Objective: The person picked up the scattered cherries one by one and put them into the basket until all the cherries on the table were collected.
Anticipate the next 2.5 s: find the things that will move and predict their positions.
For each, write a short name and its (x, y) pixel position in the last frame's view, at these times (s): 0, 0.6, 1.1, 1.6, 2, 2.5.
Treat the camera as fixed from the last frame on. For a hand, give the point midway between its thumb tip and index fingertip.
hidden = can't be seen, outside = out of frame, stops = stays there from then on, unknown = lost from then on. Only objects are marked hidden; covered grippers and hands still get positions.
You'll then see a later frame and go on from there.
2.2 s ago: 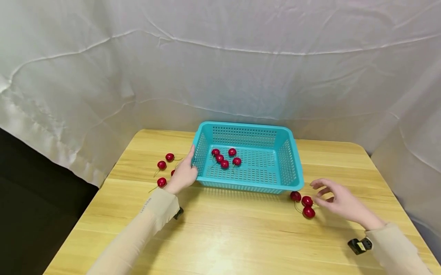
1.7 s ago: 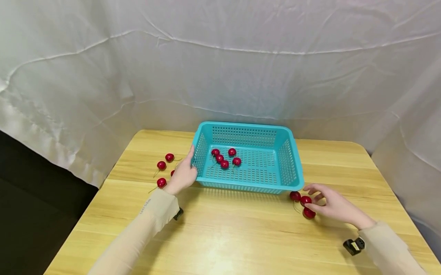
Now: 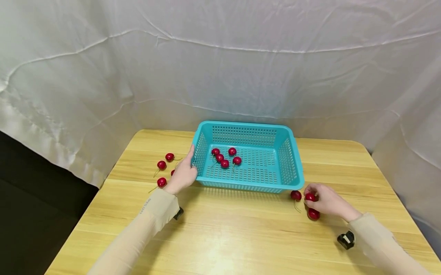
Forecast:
red cherry: (311, 198) (316, 194) (323, 178) (301, 153) (276, 139) (254, 130)
right hand: (306, 200) (310, 196) (317, 178) (296, 153) (271, 138) (250, 130)

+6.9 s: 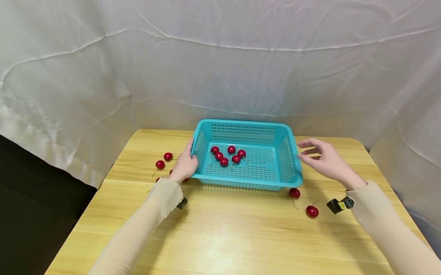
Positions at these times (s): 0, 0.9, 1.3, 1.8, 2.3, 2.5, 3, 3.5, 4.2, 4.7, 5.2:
red cherry: (312, 211) (312, 211) (312, 211) (312, 212) (312, 211) (312, 211) (311, 210) (314, 205) (322, 188) (325, 172) (316, 159)
right hand: (299, 151) (313, 188) (308, 202) (305, 212) (305, 214) (305, 213) (306, 213) (309, 212) (316, 193) (318, 177) (309, 162)

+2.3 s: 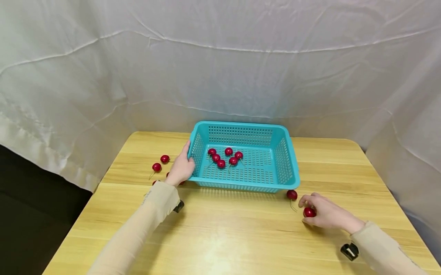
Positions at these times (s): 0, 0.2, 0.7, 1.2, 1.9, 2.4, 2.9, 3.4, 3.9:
red cherry: (309, 212) (309, 212) (308, 211) (312, 207) (319, 189) (322, 174) (313, 160) (288, 143) (260, 135)
right hand: (302, 215) (302, 215) (304, 214) (307, 213) (313, 194) (315, 178) (306, 163) (281, 147) (254, 138)

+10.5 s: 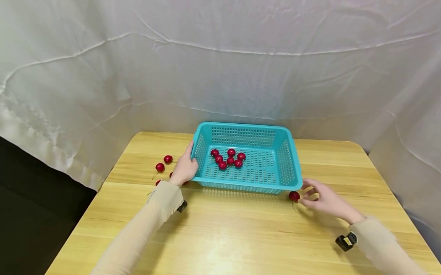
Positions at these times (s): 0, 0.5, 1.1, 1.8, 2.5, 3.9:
red cherry: (294, 196) (294, 197) (308, 203) (322, 193) (323, 162) (243, 145)
right hand: (298, 192) (291, 197) (302, 209) (316, 197) (314, 167) (239, 149)

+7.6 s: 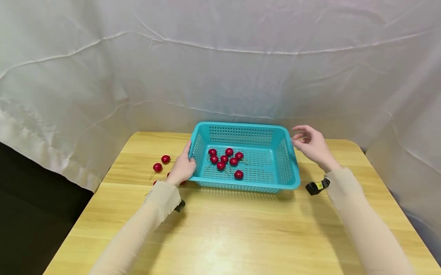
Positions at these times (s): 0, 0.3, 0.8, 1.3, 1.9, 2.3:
left hand: (194, 148) (193, 146) (169, 153) (162, 177) (165, 184) (160, 184)
right hand: (293, 136) (307, 143) (301, 155) (290, 157) stops

